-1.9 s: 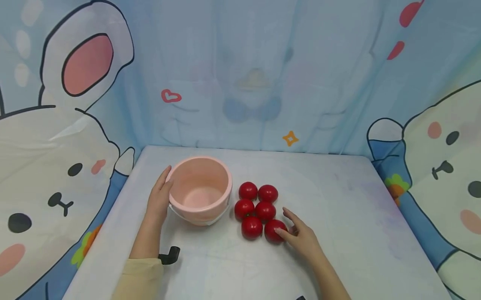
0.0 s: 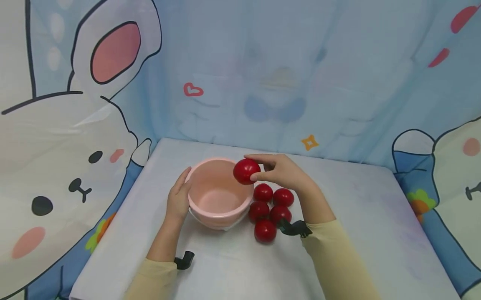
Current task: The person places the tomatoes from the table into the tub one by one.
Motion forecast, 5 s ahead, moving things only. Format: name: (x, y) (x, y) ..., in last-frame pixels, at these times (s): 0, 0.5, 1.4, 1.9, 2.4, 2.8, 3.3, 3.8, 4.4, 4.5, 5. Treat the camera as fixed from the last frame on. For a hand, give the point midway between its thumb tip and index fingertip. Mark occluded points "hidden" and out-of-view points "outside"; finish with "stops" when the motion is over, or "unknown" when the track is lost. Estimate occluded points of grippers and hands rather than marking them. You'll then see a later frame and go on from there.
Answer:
red tomato: (247, 172) (212, 180) (208, 197) (219, 211) stops
right hand: (261, 167) (222, 177) (217, 192) (217, 189) (240, 173) (275, 178) (303, 198) (303, 195) stops

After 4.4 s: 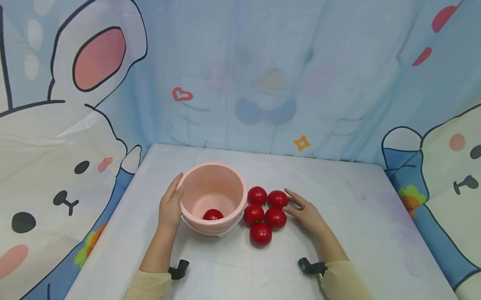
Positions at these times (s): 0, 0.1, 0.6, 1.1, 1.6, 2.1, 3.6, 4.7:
red tomato: (277, 200) (277, 200) (278, 200) (281, 196) (280, 169) (253, 155) (199, 202) (199, 208)
right hand: (294, 196) (294, 196) (293, 197) (296, 193) (298, 167) (272, 151) (212, 196) (214, 190)

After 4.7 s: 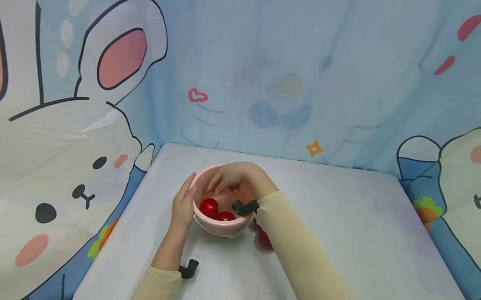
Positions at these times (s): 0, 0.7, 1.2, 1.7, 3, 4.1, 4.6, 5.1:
red tomato: (286, 224) (286, 224) (286, 224) (286, 224) (287, 223) (295, 202) (294, 178) (280, 171)
right hand: (225, 192) (267, 181) (301, 195) (305, 211) (301, 220) (311, 199) (311, 176) (296, 168)

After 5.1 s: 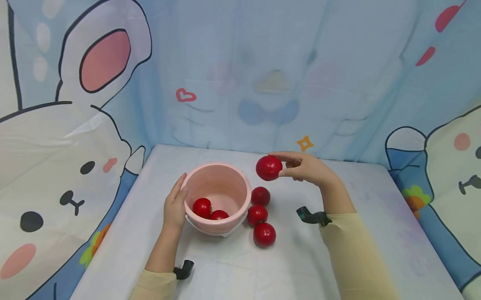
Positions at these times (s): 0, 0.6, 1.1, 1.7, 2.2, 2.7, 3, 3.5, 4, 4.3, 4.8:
red tomato: (269, 167) (225, 167) (202, 183) (199, 199) (201, 204) (209, 212) stops
right hand: (286, 164) (241, 162) (216, 179) (212, 194) (211, 194) (214, 187) (229, 176) (280, 177) (288, 215) (284, 226) (280, 229)

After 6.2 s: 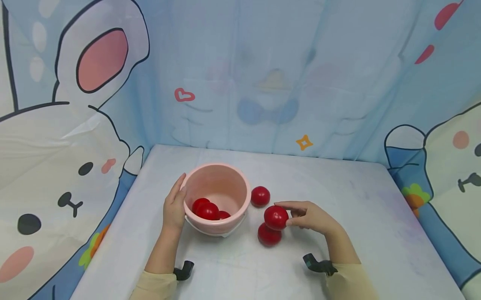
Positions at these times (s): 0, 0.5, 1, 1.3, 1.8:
red tomato: (276, 217) (279, 197) (272, 172) (255, 167) (220, 170)
right hand: (291, 211) (296, 192) (289, 167) (273, 161) (235, 164)

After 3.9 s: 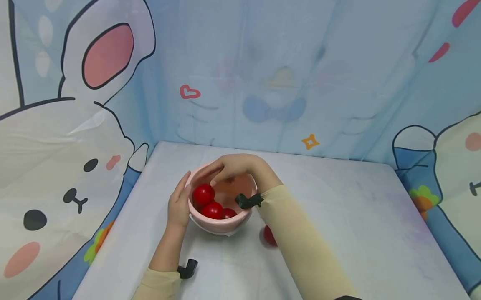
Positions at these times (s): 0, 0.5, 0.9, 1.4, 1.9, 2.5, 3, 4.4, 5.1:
red tomato: (270, 236) (270, 236) (270, 236) (270, 236) (280, 235) (280, 235) (288, 213) (255, 177) (216, 183)
right hand: (219, 181) (246, 172) (280, 187) (290, 222) (290, 227) (291, 226) (298, 206) (265, 169) (226, 176)

